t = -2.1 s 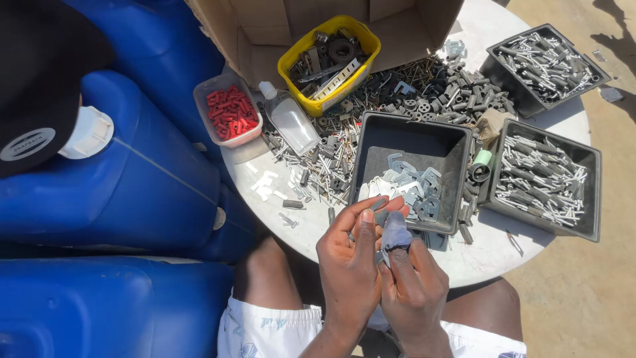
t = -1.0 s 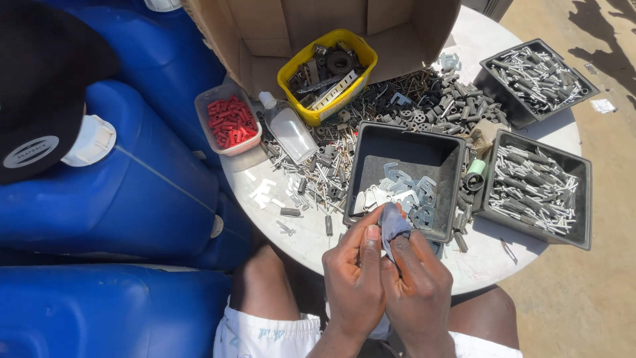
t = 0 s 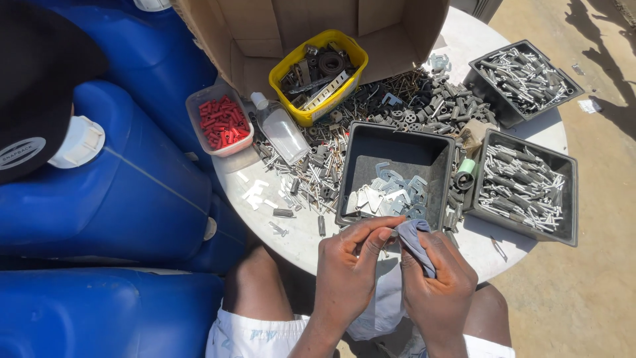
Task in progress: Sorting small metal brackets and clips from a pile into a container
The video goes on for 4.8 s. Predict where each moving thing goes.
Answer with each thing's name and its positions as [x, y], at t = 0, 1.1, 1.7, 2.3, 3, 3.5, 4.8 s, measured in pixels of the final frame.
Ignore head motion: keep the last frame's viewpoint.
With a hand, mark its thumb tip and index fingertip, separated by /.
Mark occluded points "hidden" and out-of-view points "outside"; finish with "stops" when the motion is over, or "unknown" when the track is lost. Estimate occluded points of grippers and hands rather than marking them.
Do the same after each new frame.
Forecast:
blue-grey cloth rag: [415, 244] [384, 235] [375, 244] [379, 242] [385, 242] [376, 256] [425, 245]
flat notched metal bracket: [394, 233] [378, 214] [384, 219] [380, 222] [375, 222] [363, 221] [389, 180]
left hand: [388, 227]/[402, 221] [366, 221]/[382, 209] [361, 227]/[385, 207] [365, 222]/[379, 210] [362, 223]/[373, 214] [348, 215]/[361, 208] [289, 199]/[276, 191]
right hand: [410, 244]/[407, 237] [388, 253]/[382, 262] [379, 261]/[380, 276] [383, 259]/[378, 268] [391, 264]/[383, 268] [374, 278]/[379, 283] [420, 256]/[428, 291]

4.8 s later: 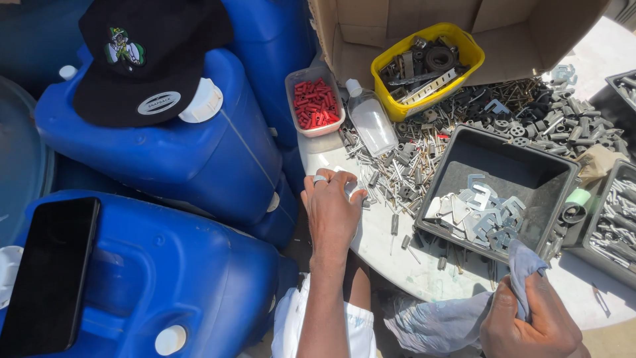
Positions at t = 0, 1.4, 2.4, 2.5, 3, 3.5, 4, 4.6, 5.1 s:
blue-grey cloth rag: [521, 273] [521, 275] [514, 274] [514, 273] [513, 276] [475, 269] [514, 265] [504, 262] [515, 261]
small narrow metal clip: hidden hidden hidden hidden [363, 187] [487, 223] [512, 240] [498, 238] [504, 241]
left hand: [364, 192]/[352, 182] [364, 170]/[357, 171] [386, 200]/[387, 203] [385, 200]/[384, 205] [378, 183]/[379, 186] [473, 216]/[483, 212] [504, 244]/[515, 237] [490, 242]/[496, 235] [494, 243]/[502, 239]
right hand: [512, 285]/[517, 324] [508, 283]/[531, 270] [501, 287]/[524, 273] [503, 283]/[525, 272] [503, 283]/[521, 278] [464, 283]/[464, 282] [506, 269]/[511, 249] [503, 273]/[492, 255] [505, 269]/[517, 245]

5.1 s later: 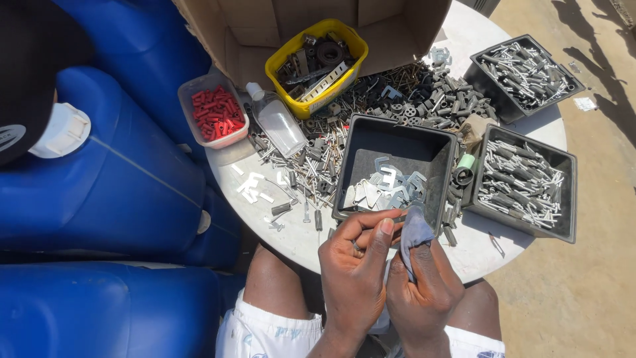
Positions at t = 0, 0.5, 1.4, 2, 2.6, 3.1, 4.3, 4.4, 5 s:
blue-grey cloth rag: [414, 234] [432, 248] [403, 250] [410, 240] [412, 239] [431, 233] [394, 247] [403, 240] [404, 248]
small narrow metal clip: [399, 219] [377, 222] [394, 212] [404, 225] [408, 221] [418, 234] [401, 213] stops
left hand: [390, 223]/[399, 217] [364, 212]/[378, 214] [396, 221]/[396, 215] [402, 229]/[412, 221] [401, 230]/[412, 211] [410, 233]/[424, 225] [390, 227]/[401, 212] [391, 231]/[397, 218] [394, 231]/[408, 205]
right hand: [409, 243]/[414, 219] [420, 258]/[419, 263] [398, 266]/[401, 267] [408, 250]/[400, 250] [401, 250]/[403, 234] [423, 247]/[416, 240] [385, 260]/[386, 240] [398, 251]/[394, 234] [392, 258]/[396, 238]

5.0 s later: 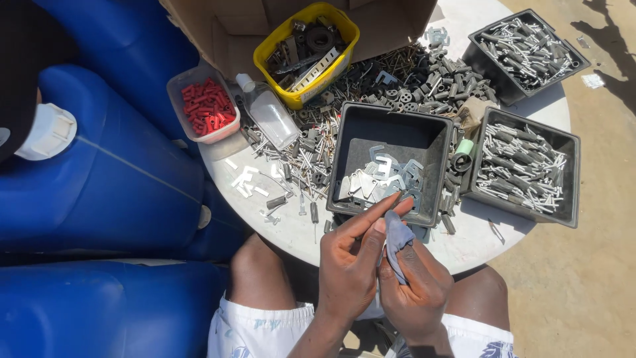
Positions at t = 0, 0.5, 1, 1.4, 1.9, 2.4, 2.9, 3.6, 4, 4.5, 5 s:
blue-grey cloth rag: [397, 239] [393, 231] [431, 220] [433, 225] [441, 221] [439, 222] [437, 221] [435, 222] [411, 223] [380, 210] [376, 214]
small narrow metal clip: hidden hidden hidden hidden hidden hidden [254, 212] [275, 189] [354, 178] [375, 185] [371, 188]
left hand: [384, 222]/[400, 195] [385, 220]/[393, 204] [385, 220]/[392, 210] [358, 188]/[359, 180] [230, 189]/[236, 187] [260, 207]/[263, 209] [264, 214]/[265, 214] [275, 192]/[277, 186] [344, 184]/[351, 177] [372, 200]/[383, 184] [367, 206]/[376, 187]
right hand: [386, 249]/[389, 228] [387, 245]/[381, 229] [423, 230]/[415, 227] [423, 234]/[422, 229] [431, 233]/[451, 226] [431, 233]/[446, 225] [427, 233]/[440, 224] [427, 233]/[430, 220] [408, 238]/[407, 253] [386, 230]/[371, 214] [384, 235]/[372, 230]

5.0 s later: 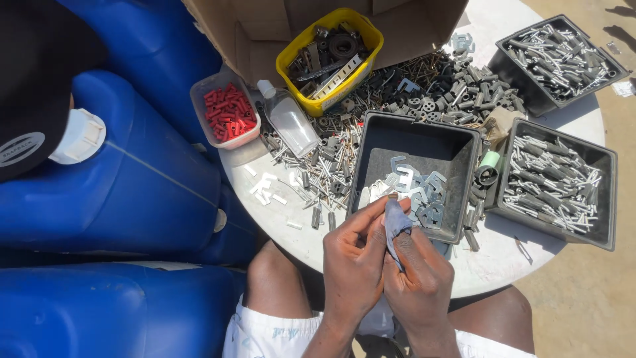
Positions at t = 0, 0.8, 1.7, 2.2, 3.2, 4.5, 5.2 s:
blue-grey cloth rag: [396, 225] [405, 230] [415, 247] [410, 237] [406, 230] [433, 241] [407, 233]
small narrow metal clip: [392, 199] [390, 212] [393, 220] [398, 220] [392, 216] [414, 228] [399, 215]
left hand: [388, 217]/[396, 198] [391, 213]/[394, 216] [382, 213]/[381, 213] [395, 222]/[395, 229] [385, 218]/[387, 223] [411, 228]/[408, 208] [392, 220]/[405, 220]
right hand: [403, 246]/[390, 241] [398, 240]/[394, 242] [398, 252]/[410, 237] [411, 249]/[400, 244] [411, 247]/[403, 257] [430, 241]/[430, 251] [413, 248]/[406, 260]

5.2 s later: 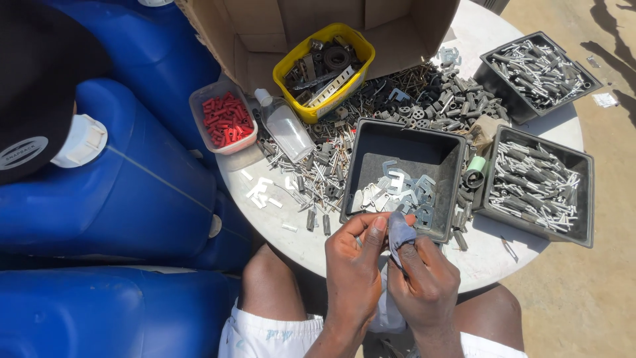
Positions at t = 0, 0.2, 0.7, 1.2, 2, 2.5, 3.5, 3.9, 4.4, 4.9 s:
blue-grey cloth rag: [399, 233] [394, 241] [409, 228] [440, 231] [446, 232] [446, 232] [441, 235] [441, 234] [445, 245] [448, 248]
small flat metal clip: hidden hidden hidden hidden hidden hidden hidden [312, 222] [416, 239] [420, 245]
grey cylindrical wall plug: [310, 221] [310, 221] [310, 221] [310, 221] [313, 215] [304, 202] [286, 175] stops
left hand: [385, 218]/[397, 220] [384, 215]/[400, 218] [387, 221]/[396, 221] [384, 200]/[387, 190] [308, 219]/[301, 220] [284, 174]/[271, 171] [312, 218]/[316, 208] [318, 214]/[313, 214] [396, 250]/[427, 221] [427, 249]/[427, 232]
right hand: [405, 247]/[399, 259] [402, 253]/[398, 268] [402, 238]/[401, 240] [435, 239]/[438, 269] [441, 240]/[442, 269] [440, 236]/[455, 276] [435, 240]/[431, 244] [435, 241]/[432, 250] [434, 244]/[432, 239] [427, 244]/[433, 246]

